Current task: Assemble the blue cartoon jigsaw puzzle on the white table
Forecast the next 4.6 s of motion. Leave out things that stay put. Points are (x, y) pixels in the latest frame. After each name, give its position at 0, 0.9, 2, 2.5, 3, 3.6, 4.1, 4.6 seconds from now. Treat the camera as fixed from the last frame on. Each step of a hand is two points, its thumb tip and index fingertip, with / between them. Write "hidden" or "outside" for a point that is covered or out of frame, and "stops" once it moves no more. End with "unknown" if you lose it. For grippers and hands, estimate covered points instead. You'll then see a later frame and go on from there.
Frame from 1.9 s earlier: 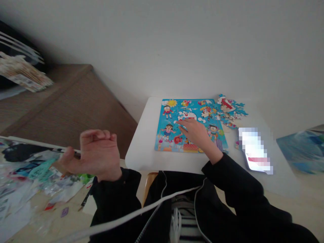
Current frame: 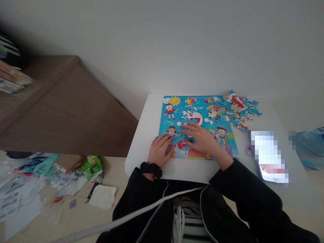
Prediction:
red, pink and blue jigsaw piece: hidden (182, 145) (180, 152) stops
left hand: (172, 146)/(174, 139) (181, 151)/(182, 145) (175, 144)/(177, 138) (171, 144)/(172, 135) stops
right hand: (185, 138)/(179, 131) (186, 142)/(180, 128) (181, 148)/(180, 142) (180, 145)/(176, 135) (180, 137)/(175, 134) (178, 135)/(175, 131) (178, 145)/(175, 135) (181, 145)/(177, 140)

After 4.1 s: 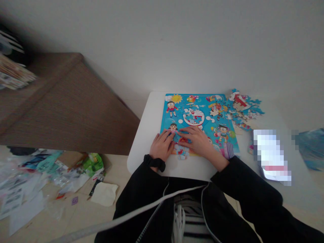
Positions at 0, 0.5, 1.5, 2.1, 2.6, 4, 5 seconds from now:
red, pink and blue jigsaw piece: (182, 151) (182, 151) (182, 148) (184, 143) (184, 144) (184, 143) (185, 141)
left hand: (173, 142)/(175, 134) (174, 142)/(175, 134) (177, 143)/(178, 133) (177, 142)/(180, 136) (180, 146)/(182, 141) (181, 147)/(181, 145) (180, 146)/(182, 144)
right hand: (179, 143)/(176, 133) (182, 143)/(179, 138) (182, 154)/(179, 144) (184, 145)/(183, 140) (185, 146)/(184, 141) (186, 147)/(184, 138) (190, 139)/(190, 138)

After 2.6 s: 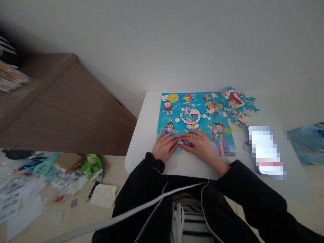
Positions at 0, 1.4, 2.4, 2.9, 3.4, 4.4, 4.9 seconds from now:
right hand: (182, 145)/(181, 140) (183, 145)/(181, 136) (187, 138)/(187, 136) (184, 141)/(182, 137) (183, 145)/(186, 140) (182, 141)/(181, 137) (187, 141)/(185, 136)

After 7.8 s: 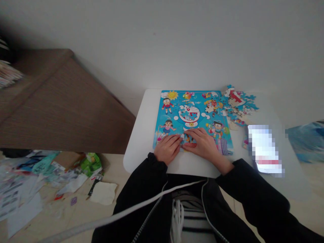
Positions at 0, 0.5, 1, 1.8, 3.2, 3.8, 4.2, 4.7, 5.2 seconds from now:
left hand: (180, 146)/(183, 140) (180, 145)/(184, 138) (179, 145)/(183, 139) (174, 145)/(178, 140) (171, 144)/(173, 142) (180, 140)/(181, 133) (178, 139)/(180, 134) (178, 139)/(179, 126) (177, 140)/(181, 133)
right hand: (184, 145)/(185, 134) (184, 144)/(185, 134) (187, 140)/(184, 137) (189, 138)/(186, 137) (194, 133)/(190, 132) (182, 141)/(182, 136) (184, 140)/(184, 139) (187, 138)/(184, 138) (195, 129)/(193, 127)

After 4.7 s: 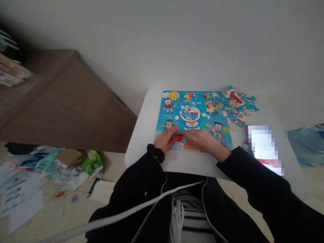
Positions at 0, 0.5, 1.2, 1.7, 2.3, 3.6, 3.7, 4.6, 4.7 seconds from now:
blue and white jigsaw piece: (186, 115) (186, 115) (186, 115) (186, 115) (186, 115) (187, 115) (187, 115) (193, 117) (200, 116)
left hand: (178, 138)/(180, 126) (177, 139)/(181, 133) (178, 139)/(181, 132) (170, 144)/(171, 138) (169, 142)/(171, 137) stops
right hand: (187, 137)/(184, 137) (195, 128)/(193, 127) (185, 133)/(183, 132) (185, 132)/(184, 132) (184, 133)/(183, 132) (197, 120)/(195, 115) (194, 120)/(193, 113) (196, 121)/(194, 112) (201, 121)/(196, 112)

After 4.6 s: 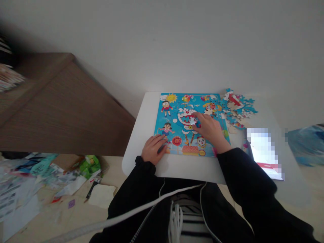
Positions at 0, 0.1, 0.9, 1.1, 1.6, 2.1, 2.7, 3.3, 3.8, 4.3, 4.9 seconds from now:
blue and white jigsaw piece: (192, 120) (198, 120) (178, 141) (178, 140) (179, 140) (179, 141) (178, 140) (178, 141) (178, 145) (178, 148) (176, 149)
left hand: (166, 146)/(168, 140) (166, 146)/(168, 140) (170, 147)/(173, 142) (173, 148)/(176, 142) (177, 149)/(180, 142) (176, 150)/(180, 143) (173, 147)/(176, 142) (171, 149)/(174, 144) (174, 151)/(177, 147) (174, 152)/(176, 150) (166, 151)/(167, 150)
right hand: (195, 124)/(193, 115) (200, 124)/(195, 115) (183, 139)/(179, 138) (182, 139)/(179, 137) (184, 141)/(183, 138) (184, 142)/(185, 141) (181, 143)/(182, 138) (183, 144)/(183, 139) (182, 149)/(182, 141) (187, 150)/(186, 150) (183, 148)/(182, 147)

